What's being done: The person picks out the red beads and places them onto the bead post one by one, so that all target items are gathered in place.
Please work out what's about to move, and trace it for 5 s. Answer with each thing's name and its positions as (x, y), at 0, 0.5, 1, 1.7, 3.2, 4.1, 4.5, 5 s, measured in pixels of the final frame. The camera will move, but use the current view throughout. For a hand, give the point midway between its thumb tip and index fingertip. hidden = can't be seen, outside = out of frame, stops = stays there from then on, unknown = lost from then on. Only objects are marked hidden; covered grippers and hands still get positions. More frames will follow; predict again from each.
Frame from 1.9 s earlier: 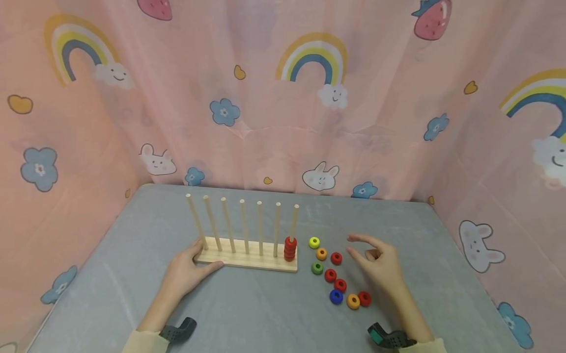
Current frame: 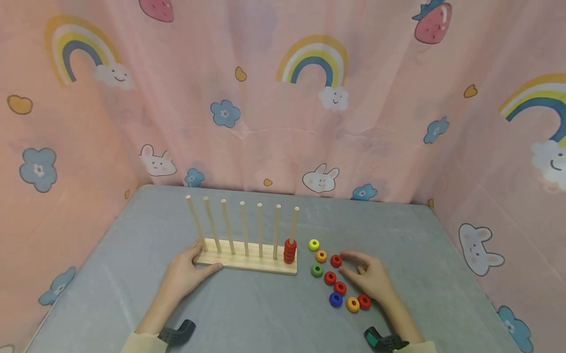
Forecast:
red wooden bead: (336, 261) (336, 260) (336, 259) (338, 259) (344, 250) (350, 244) (350, 243) (355, 242)
right hand: (346, 260) (343, 261) (343, 261) (345, 260) (351, 252) (357, 244) (357, 244) (363, 243)

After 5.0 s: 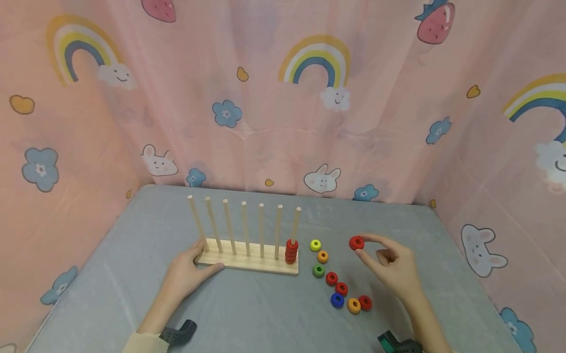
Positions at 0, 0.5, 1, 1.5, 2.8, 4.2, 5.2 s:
red wooden bead: (356, 242) (358, 242) (354, 236) (337, 228) (322, 215) (307, 205) (299, 207)
right hand: (365, 244) (367, 244) (361, 238) (346, 230) (330, 217) (315, 206) (308, 208)

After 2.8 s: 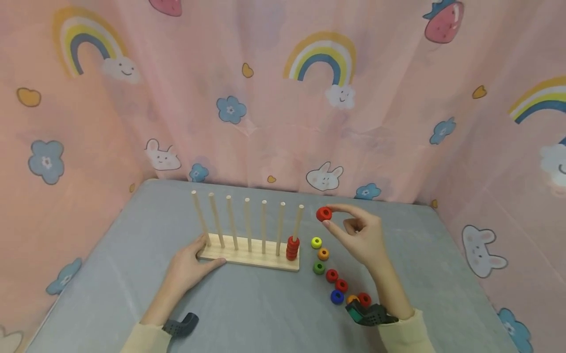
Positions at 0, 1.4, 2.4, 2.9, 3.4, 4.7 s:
red wooden bead: (324, 214) (309, 203) (301, 205) (301, 211) (301, 211) (295, 237)
right hand: (332, 215) (317, 204) (310, 207) (310, 213) stops

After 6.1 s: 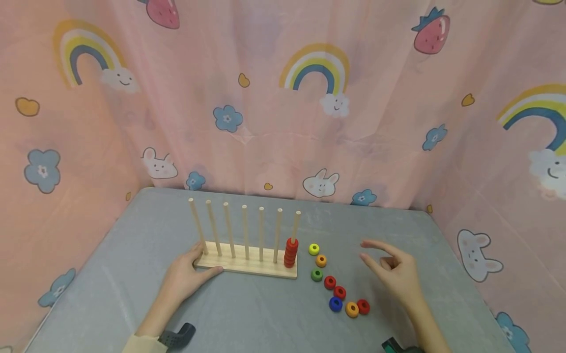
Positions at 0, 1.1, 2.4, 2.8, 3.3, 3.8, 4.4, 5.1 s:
red wooden bead: (363, 307) (363, 307) (364, 305) (364, 303) (367, 291) (366, 271) (348, 255) (318, 242)
right hand: (368, 247) (374, 285) (369, 305) (371, 301) (373, 290) (372, 271) (353, 255) (325, 243)

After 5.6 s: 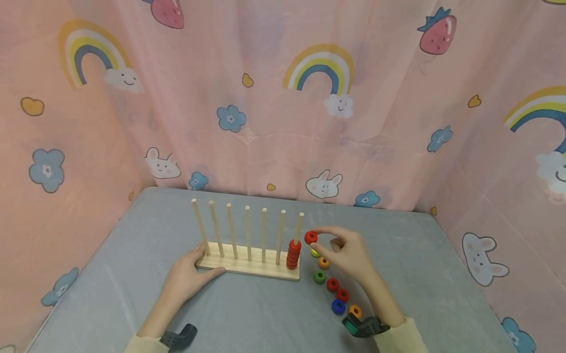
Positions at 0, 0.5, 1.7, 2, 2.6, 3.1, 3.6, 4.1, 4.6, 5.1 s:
red wooden bead: (310, 237) (309, 223) (303, 209) (303, 211) (302, 214) (296, 239) stops
right hand: (319, 239) (316, 225) (311, 210) (311, 213) (310, 215) (311, 216) (325, 226) (348, 244) (355, 271) (354, 287)

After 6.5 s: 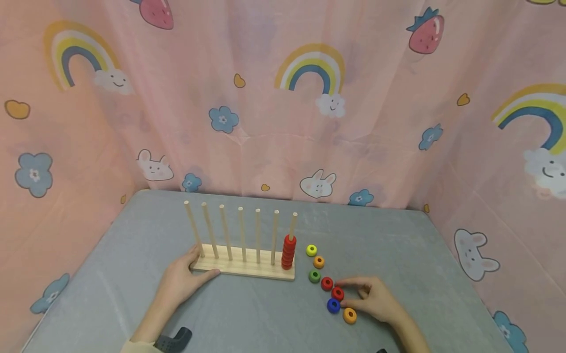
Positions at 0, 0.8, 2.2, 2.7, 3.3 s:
red wooden bead: (338, 293) (338, 291) (339, 275) (337, 250) (326, 232)
right hand: (344, 291) (343, 291) (344, 274) (343, 250) (333, 233)

